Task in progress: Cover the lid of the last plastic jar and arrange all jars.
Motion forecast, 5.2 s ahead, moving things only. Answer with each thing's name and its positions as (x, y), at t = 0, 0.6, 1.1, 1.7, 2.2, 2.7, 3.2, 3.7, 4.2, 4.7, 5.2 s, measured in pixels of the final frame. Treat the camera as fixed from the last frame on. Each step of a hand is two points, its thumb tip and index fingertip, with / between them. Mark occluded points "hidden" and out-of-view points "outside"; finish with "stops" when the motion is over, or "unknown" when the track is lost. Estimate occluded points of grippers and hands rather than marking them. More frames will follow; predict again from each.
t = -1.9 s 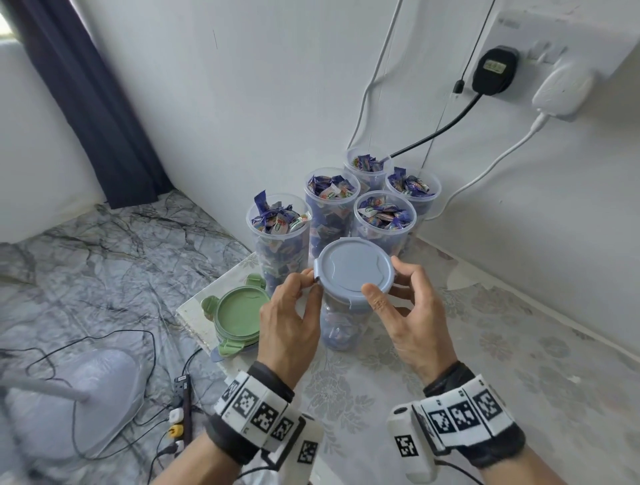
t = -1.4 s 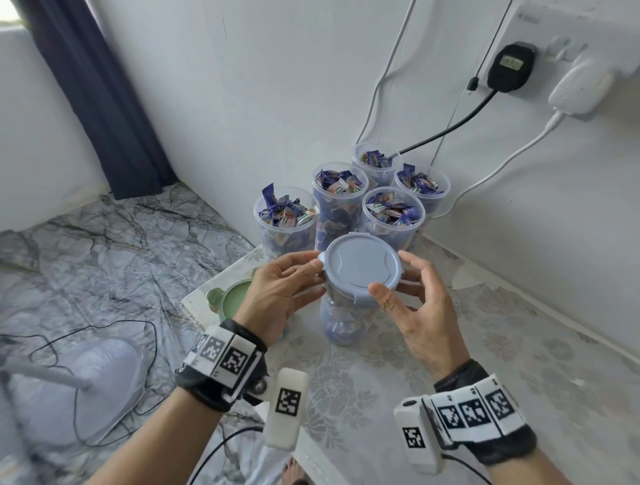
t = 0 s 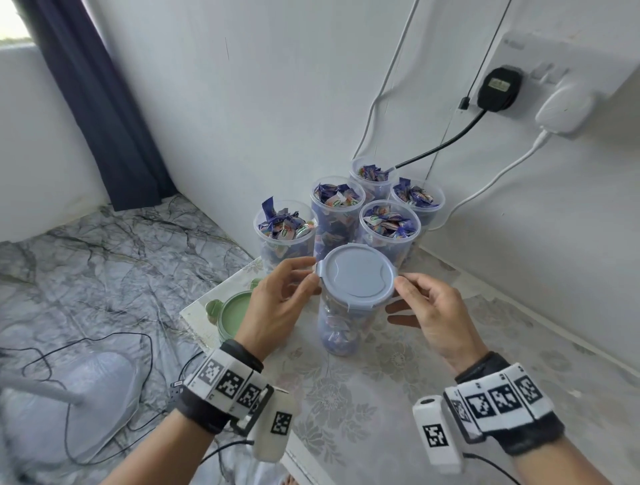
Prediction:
clear plastic candy jar: (345, 320) (348, 319) (342, 317) (337, 316) (338, 318) (350, 323) (342, 318) (350, 315) (470, 301) (572, 291) (563, 293)
blue clip-on lid: (358, 274) (359, 277) (347, 278) (340, 281) (349, 280) (360, 286) (346, 283) (357, 281) (510, 267) (604, 250) (593, 259)
left hand: (315, 275)/(317, 263) (336, 315)/(330, 275) (343, 323)/(325, 269) (355, 328)/(329, 272) (354, 326)/(326, 263) (373, 340)/(350, 265) (366, 339)/(349, 265) (367, 342)/(350, 261) (377, 332)/(374, 304) (387, 332)/(388, 313) (384, 354)/(386, 333)
right hand: (397, 280)/(388, 281) (352, 326)/(341, 241) (349, 324)/(314, 275) (332, 319)/(307, 263) (311, 267)/(319, 271) (330, 252)/(327, 256) (338, 318)/(331, 260) (360, 328)/(326, 265) (491, 315)/(459, 241) (560, 285)/(573, 234) (552, 283)/(569, 246)

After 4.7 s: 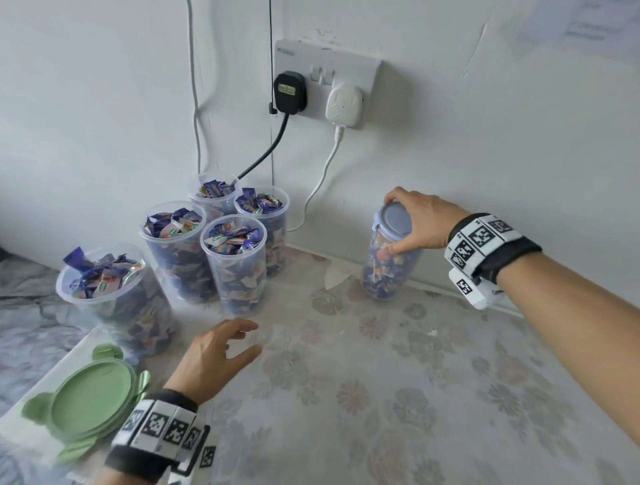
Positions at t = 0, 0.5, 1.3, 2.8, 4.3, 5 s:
clear plastic candy jar: (238, 266) (238, 266) (238, 266) (206, 346) (205, 405) (205, 405)
green clip-on lid: (92, 397) (92, 397) (92, 397) (81, 389) (240, 285) (241, 337)
left hand: (261, 348)/(259, 329) (270, 369)/(270, 346) (244, 377)/(243, 349) (37, 399)/(56, 376) (177, 299)/(193, 278) (183, 333)/(196, 321)
right hand: (388, 253)/(388, 208) (386, 253)/(392, 217) (265, 241)/(264, 211) (214, 352)/(222, 268) (312, 284)/(293, 271) (302, 335)/(289, 325)

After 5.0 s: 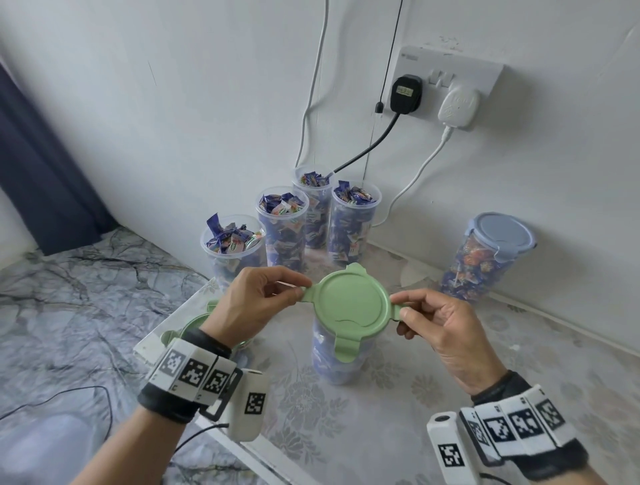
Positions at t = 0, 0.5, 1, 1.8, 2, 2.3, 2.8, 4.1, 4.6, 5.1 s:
clear plastic candy jar: (340, 345) (340, 345) (330, 343) (336, 337) (341, 337) (338, 334) (350, 339) (350, 336) (373, 337) (554, 335)
green clip-on lid: (351, 303) (352, 305) (346, 308) (353, 299) (356, 299) (353, 297) (362, 299) (364, 298) (388, 299) (588, 294)
left hand: (303, 291)/(312, 284) (302, 316)/(310, 290) (347, 365)/(330, 301) (354, 366)/(336, 300) (353, 361)/(338, 300) (354, 360)/(333, 298) (339, 347)/(333, 293) (349, 340)/(328, 266) (369, 339)/(363, 278) (550, 320)/(528, 296)
right hand: (400, 313)/(391, 301) (391, 312)/(390, 303) (355, 357)/(325, 269) (326, 341)/(353, 273) (329, 338)/(359, 279) (330, 338)/(349, 266) (355, 301)/(376, 282) (384, 345)/(368, 251) (393, 350)/(402, 293) (581, 338)/(597, 304)

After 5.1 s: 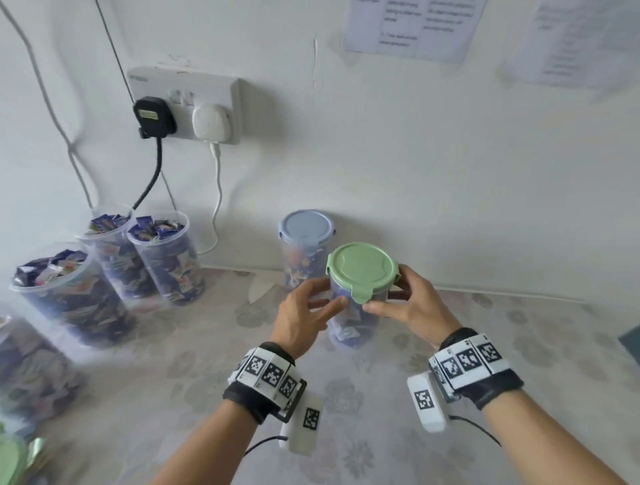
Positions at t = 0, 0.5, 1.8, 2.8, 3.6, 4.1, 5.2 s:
clear plastic candy jar: (355, 308) (365, 265) (349, 272) stops
green clip-on lid: (362, 266) (371, 231) (362, 235) stops
clear plastic candy jar: (32, 372) (32, 372) (32, 372) outside (123, 383) (74, 410) (74, 410)
green clip-on lid: (8, 460) (8, 460) (8, 460) (8, 460) (8, 460) (8, 460) outside
left hand: (344, 298)/(332, 280) (353, 250)/(347, 241) (293, 306)/(299, 302) outside (140, 402)/(121, 355) (79, 430)/(80, 408) outside
right hand: (362, 307)/(375, 271) (363, 261)/(383, 240) (356, 288)/(363, 299) outside/(25, 324) (166, 399)/(178, 343) (179, 431)/(196, 437) outside/(4, 423)

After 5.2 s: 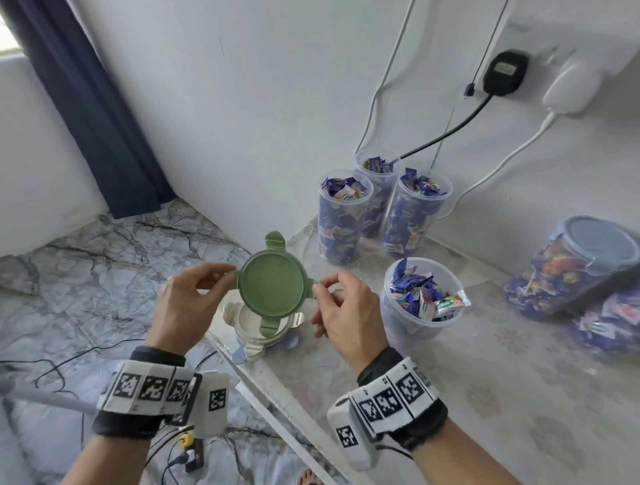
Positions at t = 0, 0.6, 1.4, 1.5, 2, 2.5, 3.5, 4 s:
clear plastic candy jar: (417, 308) (417, 308) (417, 308) (417, 308) (418, 330) (411, 328) (414, 329) (427, 331)
green clip-on lid: (273, 284) (437, 246) (432, 289) (431, 287) (429, 286) (429, 290) (433, 289) (455, 290)
left hand: (236, 273)/(236, 267) (374, 235)/(379, 228) (398, 280)/(398, 271) (397, 279)/(396, 270) (388, 303)/(388, 260) (415, 338)/(404, 275) (416, 347)/(399, 280) (418, 338)/(412, 283)
right hand: (316, 283)/(320, 293) (499, 249)/(498, 254) (476, 300)/(475, 291) (474, 302)/(474, 294) (425, 329)/(426, 257) (435, 333)/(414, 273) (416, 328)/(427, 268) (481, 341)/(437, 251)

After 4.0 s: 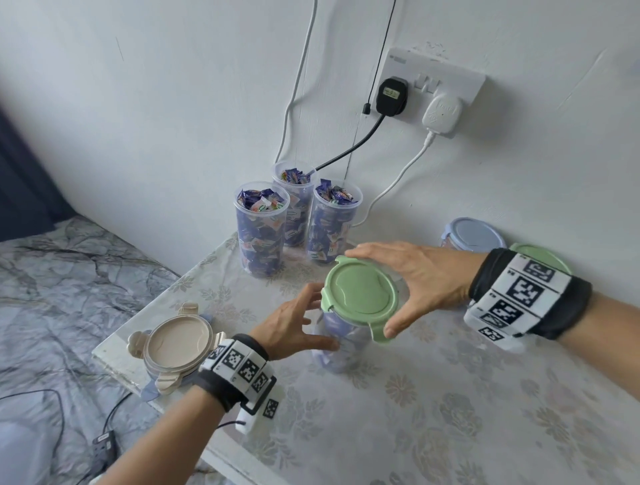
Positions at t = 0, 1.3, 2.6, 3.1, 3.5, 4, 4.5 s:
clear plastic candy jar: (343, 333) (352, 338) (546, 327) (538, 324) (543, 331) stops
green clip-on lid: (361, 291) (374, 297) (625, 300) (620, 297) (618, 296) hidden hidden
left hand: (338, 340)/(330, 288) (348, 345)/(343, 302) (577, 324)/(562, 300) (571, 339)/(551, 313) (467, 338)/(479, 337) (269, 276)/(267, 280) (271, 245)/(239, 221)
right hand: (385, 335)/(346, 256) (373, 346)/(384, 301) (606, 332)/(623, 316) (589, 348)/(598, 336) (525, 353)/(525, 354) (327, 260)/(330, 253) (265, 245)/(284, 220)

